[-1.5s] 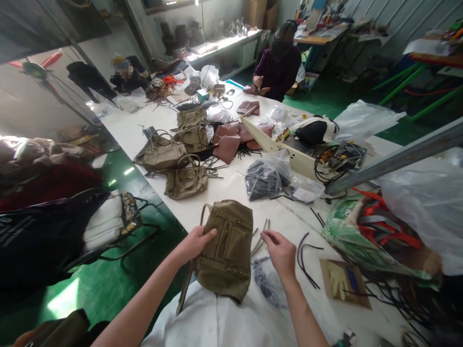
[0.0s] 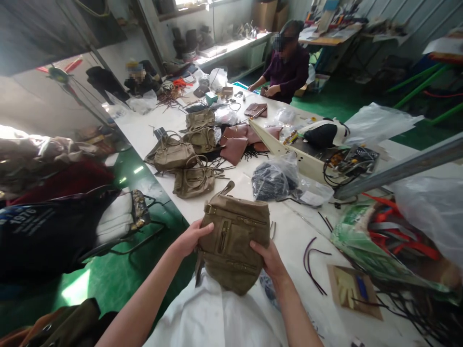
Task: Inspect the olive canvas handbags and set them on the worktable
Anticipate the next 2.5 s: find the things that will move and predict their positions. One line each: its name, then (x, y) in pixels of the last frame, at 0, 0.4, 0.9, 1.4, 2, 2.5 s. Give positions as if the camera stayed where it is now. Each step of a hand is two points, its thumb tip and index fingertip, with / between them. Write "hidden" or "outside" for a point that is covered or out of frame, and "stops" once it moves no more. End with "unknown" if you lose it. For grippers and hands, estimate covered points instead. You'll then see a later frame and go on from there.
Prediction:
olive canvas handbag with buckles: (233, 241) (227, 234) (228, 229) (199, 220) (198, 229) (233, 223)
left hand: (212, 225)/(217, 223) (196, 210)/(208, 212) (196, 209)/(201, 211) (213, 228)/(207, 217) (183, 248)/(177, 234) (193, 243)/(195, 231)
right hand: (251, 243)/(249, 231) (243, 245)/(247, 230) (245, 248)/(248, 225) (223, 206)/(225, 202) (224, 204)/(227, 201) (286, 205)/(289, 199)

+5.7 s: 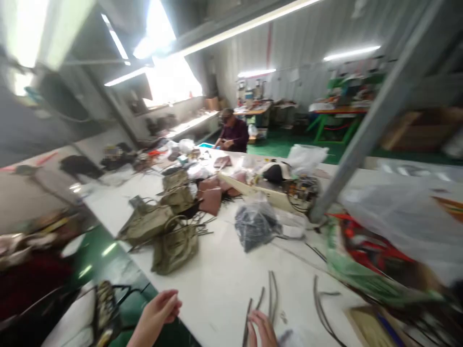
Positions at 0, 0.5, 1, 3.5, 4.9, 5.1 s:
small olive canvas handbag with tassels: (176, 249) (176, 249) (176, 251) (206, 273) stops
olive canvas handbag with long handles: (147, 224) (147, 224) (147, 224) (142, 227) (150, 272) (98, 296)
left hand: (185, 295)/(182, 289) (144, 261)/(143, 259) (155, 260)/(155, 262) (143, 243)/(140, 242) (121, 278)/(132, 270) (59, 308)/(77, 294)

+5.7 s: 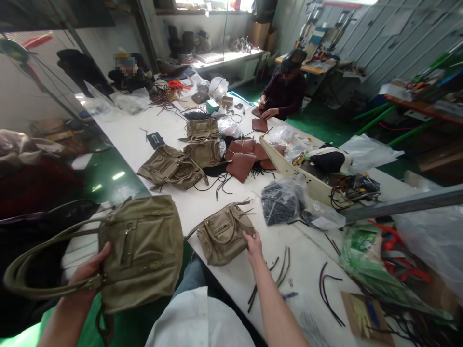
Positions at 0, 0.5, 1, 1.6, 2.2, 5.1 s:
small olive canvas handbag with tassels: (224, 234) (223, 233) (215, 248) (215, 250) (222, 256) hidden
olive canvas handbag with long handles: (141, 251) (181, 260) (181, 272) (184, 273) (186, 264) hidden
left hand: (114, 248)/(118, 240) (187, 227)/(193, 231) (188, 245)/(194, 247) (189, 262)/(191, 256) (190, 256)/(192, 248) (172, 196)/(171, 200)
right hand: (244, 228)/(250, 227) (225, 273)/(210, 263) (216, 277)/(207, 275) (237, 242)/(241, 235) (248, 257)/(247, 253) unknown

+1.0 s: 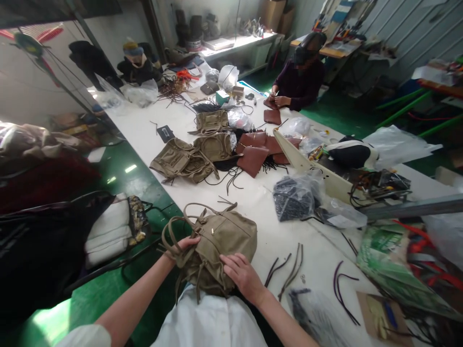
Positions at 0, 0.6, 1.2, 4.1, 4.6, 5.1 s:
small olive canvas handbag with tassels: (226, 243) (227, 245) (234, 252) hidden hidden hidden
left hand: (201, 239)/(206, 241) (202, 256)/(203, 251) (203, 250)/(205, 243) (183, 190)/(182, 195) (174, 170)/(176, 176) (188, 175)/(190, 176)
right hand: (229, 272)/(220, 270) (250, 239)/(253, 231) (263, 255)/(261, 250) unknown

